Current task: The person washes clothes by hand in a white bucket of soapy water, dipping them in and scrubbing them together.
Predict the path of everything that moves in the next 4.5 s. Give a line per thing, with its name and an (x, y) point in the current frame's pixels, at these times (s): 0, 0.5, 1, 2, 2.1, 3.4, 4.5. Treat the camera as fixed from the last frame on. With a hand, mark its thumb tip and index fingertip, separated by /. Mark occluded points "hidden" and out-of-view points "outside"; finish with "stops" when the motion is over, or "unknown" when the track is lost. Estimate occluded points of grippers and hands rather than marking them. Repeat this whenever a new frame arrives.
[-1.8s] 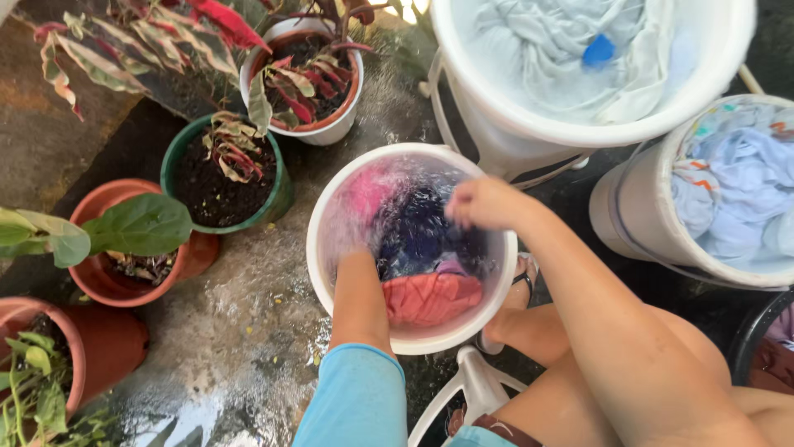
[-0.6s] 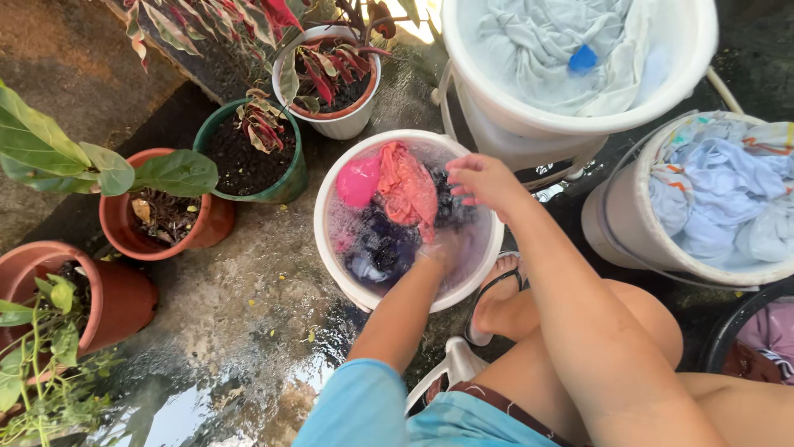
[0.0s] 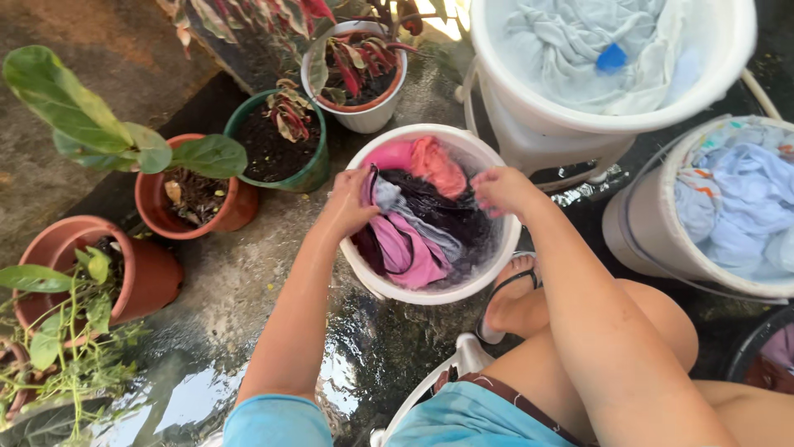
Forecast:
orange shirt: hidden hidden hidden (453, 231) (448, 232) (483, 167) (415, 199)
black garment: (447, 217) (437, 212) (461, 168) (457, 185) stops
light pink garment with black trim: (407, 246) (388, 233) (374, 217) (374, 217) (374, 217) hidden hidden
left hand: (372, 208)/(372, 169) (412, 237)/(418, 189) (447, 263)/(460, 253) (426, 249)/(432, 224) (418, 241)/(423, 214) (436, 167)/(433, 176) (423, 215)/(417, 215)
right hand: (475, 191)/(473, 189) (444, 207)/(445, 203) (474, 126)/(459, 118) (462, 150)/(450, 139) (461, 160)/(449, 150) (581, 94)/(570, 104) (466, 179)/(466, 183)

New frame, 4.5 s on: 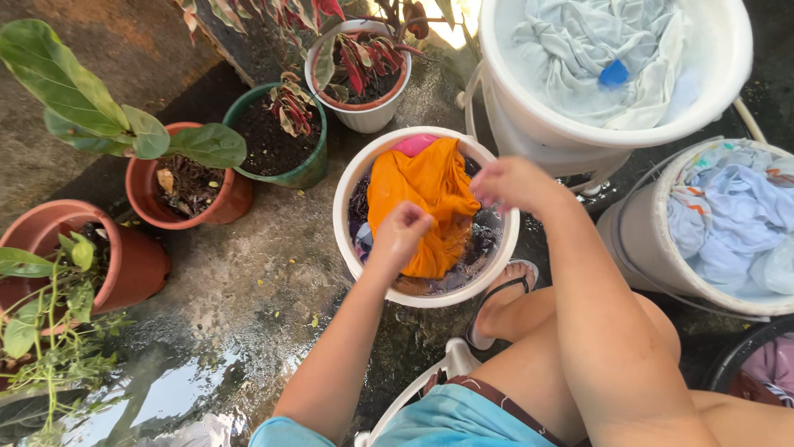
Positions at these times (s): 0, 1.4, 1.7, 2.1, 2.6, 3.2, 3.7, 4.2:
orange shirt: (422, 202) (412, 190) (412, 199) (416, 185) (413, 189) (415, 220) (438, 203) (347, 195)
left hand: (428, 218)/(422, 218) (372, 118)/(374, 114) (393, 143)/(404, 132) (415, 141)/(427, 136) (417, 148)/(430, 140) (416, 181)/(430, 183) (410, 144)/(444, 151) (166, 210)/(229, 144)
right hand: (474, 185)/(472, 189) (420, 205)/(426, 164) (406, 257)/(401, 248) (412, 221)/(400, 198) (418, 229)/(409, 202) (440, 245)/(436, 230) (448, 235)/(455, 240) (518, 165)/(483, 136)

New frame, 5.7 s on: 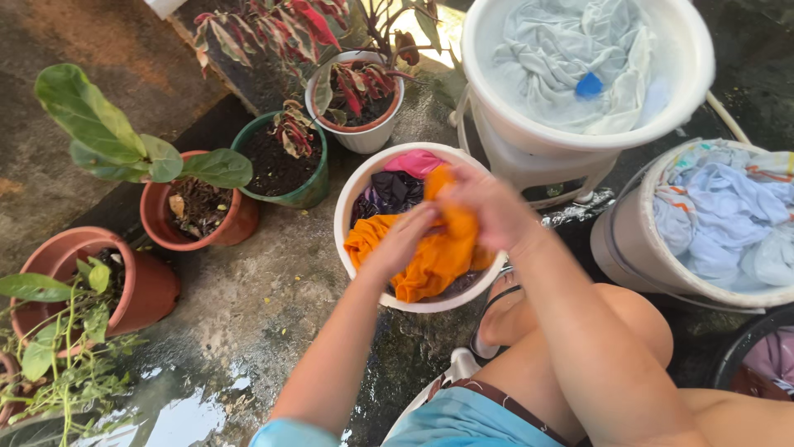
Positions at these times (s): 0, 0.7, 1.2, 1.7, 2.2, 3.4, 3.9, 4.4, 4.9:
orange shirt: (422, 246) (406, 227) (431, 208) (439, 229) (430, 224) (425, 221) (424, 193) (432, 223) (432, 219)
left hand: (437, 222)/(445, 230) (420, 194)/(430, 192) (417, 144)/(404, 139) (407, 202)/(401, 201) (412, 167)/(408, 169) (412, 246)/(403, 227) (287, 176)/(294, 178) (385, 209)/(385, 202) (411, 222)/(407, 218)
right hand: (453, 192)/(439, 174) (416, 308)/(386, 284) (498, 182)/(500, 179) (499, 179)/(496, 173) (441, 236)/(450, 237) (432, 240)/(437, 235) (566, 130)/(556, 143) (485, 179)/(490, 172) (444, 231)/(457, 220)

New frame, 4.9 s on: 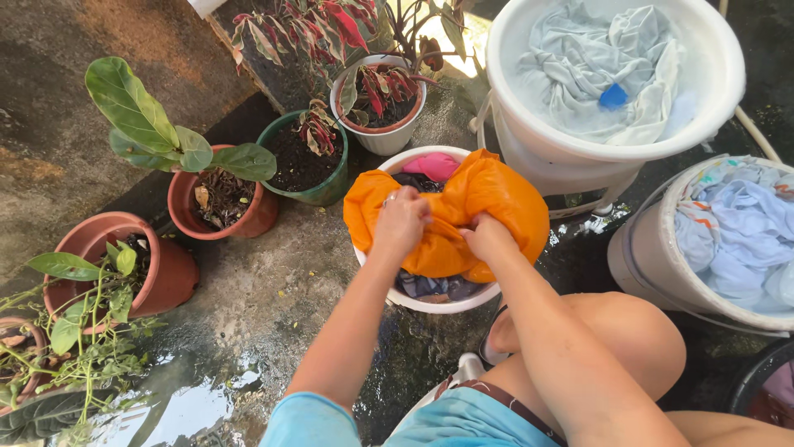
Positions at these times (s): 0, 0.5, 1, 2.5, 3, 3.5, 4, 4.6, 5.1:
orange shirt: (449, 217) (443, 220) (467, 172) (452, 175) (447, 210) (425, 207) (430, 190) (421, 191) (394, 198)
black garment: (418, 183) (418, 183) (418, 183) (418, 183) (418, 183) (418, 183) (418, 183) (418, 183) (448, 211)
left hand: (428, 220)/(425, 215) (445, 248)/(430, 224) (351, 156)/(356, 153) (349, 156)/(344, 156) (430, 250)/(409, 221) (436, 219)/(426, 203) (415, 225)/(394, 198) (421, 229)/(410, 206) (418, 241)/(413, 228)
right hand: (460, 231)/(473, 220) (469, 208)/(453, 189) (605, 157)/(594, 111) (593, 41)/(566, 50) (438, 232)/(451, 201) (456, 246)/(457, 215) (460, 229)/(468, 219) (508, 177)/(493, 181) (451, 260)/(458, 250)

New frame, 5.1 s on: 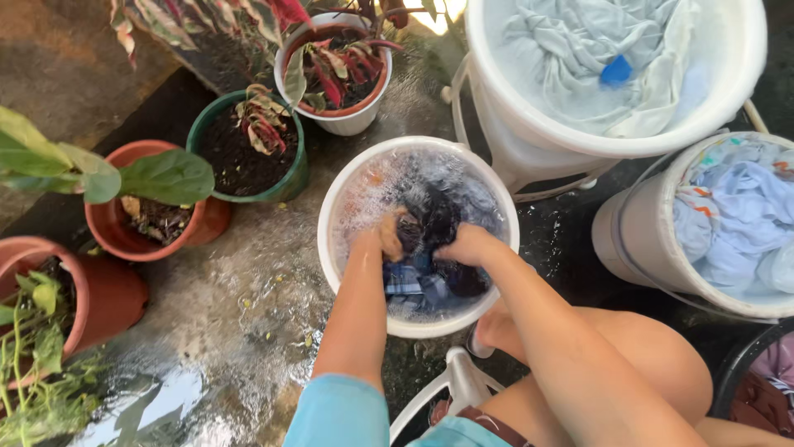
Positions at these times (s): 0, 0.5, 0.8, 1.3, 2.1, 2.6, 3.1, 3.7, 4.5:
orange shirt: (370, 186) (370, 186) (370, 186) (370, 186) (431, 220) (442, 213) (433, 237) (430, 235) (423, 233)
black garment: (437, 230) (387, 206) (410, 238) (447, 287) stops
bright blue garment: hidden (456, 251) (456, 251) (436, 226) (421, 189) stops
left hand: (401, 231)/(395, 215) (419, 238)/(410, 204) (423, 203)/(415, 184) (386, 212)/(375, 206) (360, 188)/(356, 186) (361, 196)/(361, 189) (404, 234)/(398, 214) (423, 266)/(423, 230) (383, 197)/(388, 180)
right hand: (437, 254)/(445, 240) (452, 162)/(425, 165) (488, 194)/(481, 192) (452, 237)/(456, 214) (483, 154)/(505, 154) (552, 98)/(560, 105) (461, 207)/(470, 192) (437, 256)/(440, 236) (468, 166)/(417, 176)

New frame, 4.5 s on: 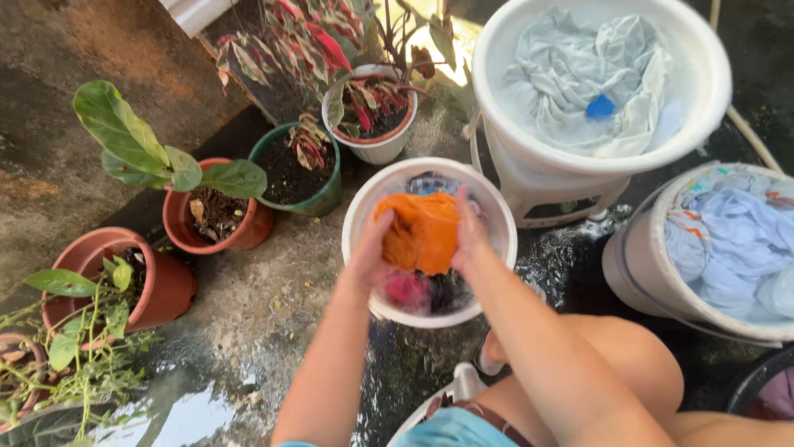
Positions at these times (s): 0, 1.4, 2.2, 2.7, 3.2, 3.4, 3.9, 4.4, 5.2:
orange shirt: (419, 231) (398, 231) (426, 236) (403, 191) stops
black garment: (447, 292) (447, 292) (447, 292) (445, 268) (444, 244) (424, 223) (410, 218) (423, 228) (458, 230)
left hand: (393, 214)/(398, 201) (453, 202)/(450, 198) (399, 196)/(405, 203) (459, 298)/(458, 292) (446, 238)/(443, 220) (422, 214)/(413, 191) (416, 201)/(405, 200) (420, 262)/(411, 215) (412, 242)/(411, 216)
right hand: (464, 188)/(423, 198) (476, 185)/(473, 200) (460, 171)/(465, 185) (466, 186)/(479, 177) (461, 200)/(463, 220) (452, 189)/(411, 208) (418, 195)/(413, 177) (474, 273)/(481, 251) (462, 219)/(461, 213)

